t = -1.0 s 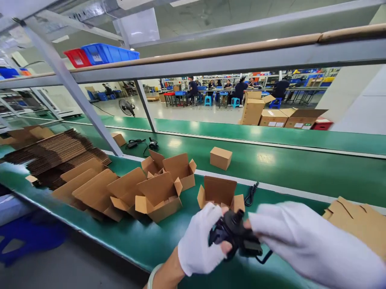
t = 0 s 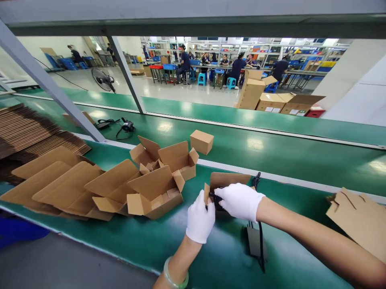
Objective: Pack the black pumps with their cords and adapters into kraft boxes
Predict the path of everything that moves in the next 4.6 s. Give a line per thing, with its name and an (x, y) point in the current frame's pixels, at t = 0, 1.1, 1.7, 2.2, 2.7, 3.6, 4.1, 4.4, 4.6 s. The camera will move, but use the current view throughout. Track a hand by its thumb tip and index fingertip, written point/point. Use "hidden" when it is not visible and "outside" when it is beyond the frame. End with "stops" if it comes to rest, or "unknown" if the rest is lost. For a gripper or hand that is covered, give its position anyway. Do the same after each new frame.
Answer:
black pump with cord and adapter: (217, 199) (214, 220) (221, 219) (218, 215) (222, 215) (224, 220) stops
small kraft box: (226, 193) (234, 215) (230, 214) (235, 218) stops
left hand: (207, 201)/(206, 192) (216, 226)/(214, 213) (213, 230)/(204, 212) (252, 268)/(258, 241) outside/(289, 276) (269, 262)/(272, 270) outside/(280, 278) (260, 266)/(256, 267) (269, 265)/(269, 260)
right hand: (222, 201)/(221, 200) (223, 225)/(222, 222) (251, 233)/(248, 232) (284, 267)/(266, 246) unknown

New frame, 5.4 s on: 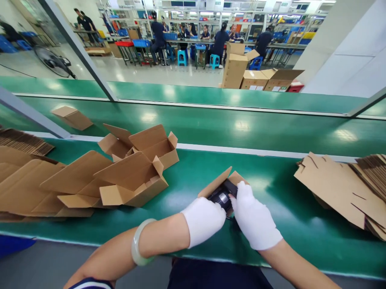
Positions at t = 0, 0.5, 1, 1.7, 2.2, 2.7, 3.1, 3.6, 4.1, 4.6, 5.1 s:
black pump with cord and adapter: (222, 197) (222, 202) (227, 205) (230, 201) (233, 200) (241, 198) (236, 202) (233, 203) (228, 202) (225, 200) (238, 196)
small kraft box: (222, 193) (225, 196) (227, 200) (231, 205) (232, 205) (235, 204) (236, 208) (233, 205) (229, 188) (225, 171) (225, 171)
right hand: (235, 195)/(239, 189) (236, 190)/(234, 185) (236, 192)/(237, 187) (229, 221)/(228, 221) (229, 221)/(228, 219) (239, 221)/(236, 224) (263, 199)/(257, 188) (250, 196)/(243, 191) (244, 196)/(238, 192) (257, 213)/(252, 211) (249, 221)/(249, 216)

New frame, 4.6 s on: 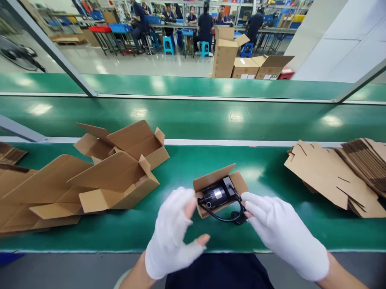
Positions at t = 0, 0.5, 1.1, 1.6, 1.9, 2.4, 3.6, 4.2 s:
black pump with cord and adapter: (216, 195) (229, 189) (224, 186) (223, 170) (218, 177) (209, 171) (220, 180) (213, 205)
small kraft box: (218, 193) (218, 193) (218, 193) (218, 193) (218, 193) (218, 193) (215, 166) (214, 166)
left hand: (205, 223)/(198, 195) (241, 221)/(230, 198) (224, 209)/(229, 182) (219, 191)/(223, 174) (221, 191)/(222, 172) (203, 180)/(193, 157) (212, 183)/(223, 177) (219, 186)/(227, 180)
right hand: (247, 205)/(243, 203) (240, 213)/(240, 208) (232, 203)/(236, 199) (225, 195)/(228, 189) (230, 199)/(229, 197) (238, 199)/(222, 188) (226, 192)/(224, 177) (232, 205)/(223, 191)

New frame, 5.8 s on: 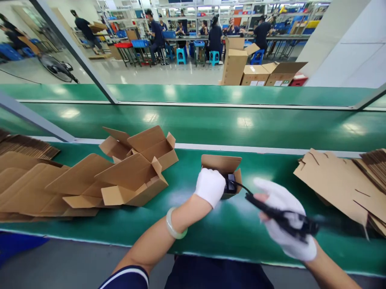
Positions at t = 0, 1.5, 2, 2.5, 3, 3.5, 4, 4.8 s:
black pump with cord and adapter: (228, 184) (213, 187) (208, 186) (224, 185) (228, 176) (229, 173) (223, 172) (214, 170)
small kraft box: (221, 177) (218, 180) (219, 178) (228, 176) (228, 166) (223, 163) (219, 164) (217, 165)
left hand: (218, 182)/(216, 186) (220, 204)/(218, 193) (199, 184)/(200, 185) (226, 175)/(223, 179) (226, 179)/(231, 168) (229, 179)/(226, 171) (225, 172)/(226, 167) (208, 161)/(210, 164)

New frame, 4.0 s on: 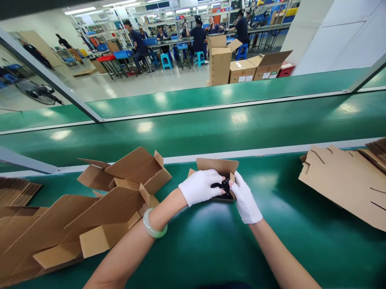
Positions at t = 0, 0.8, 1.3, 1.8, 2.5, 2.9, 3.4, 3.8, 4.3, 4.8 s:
black pump with cord and adapter: (222, 188) (211, 189) (221, 191) (220, 191) (215, 194) (218, 185) (213, 183) (208, 188) (213, 184) (200, 189)
small kraft box: (216, 179) (213, 180) (211, 182) (209, 183) (206, 179) (206, 179) (206, 179) (206, 179) (204, 180) (201, 183)
left hand: (224, 190)/(223, 183) (201, 182)/(205, 183) (220, 187)/(217, 188) (214, 187)/(220, 180) (216, 187)/(219, 184) (217, 183)/(219, 179) (210, 180)/(209, 183) (209, 183)/(210, 181) (205, 194)/(206, 194) (179, 186)/(177, 172)
right hand: (229, 180)/(230, 169) (216, 184)/(220, 172) (224, 181)/(221, 167) (232, 180)/(224, 171) (213, 205)/(214, 190) (215, 201)/(213, 190) (220, 186)/(218, 188) unknown

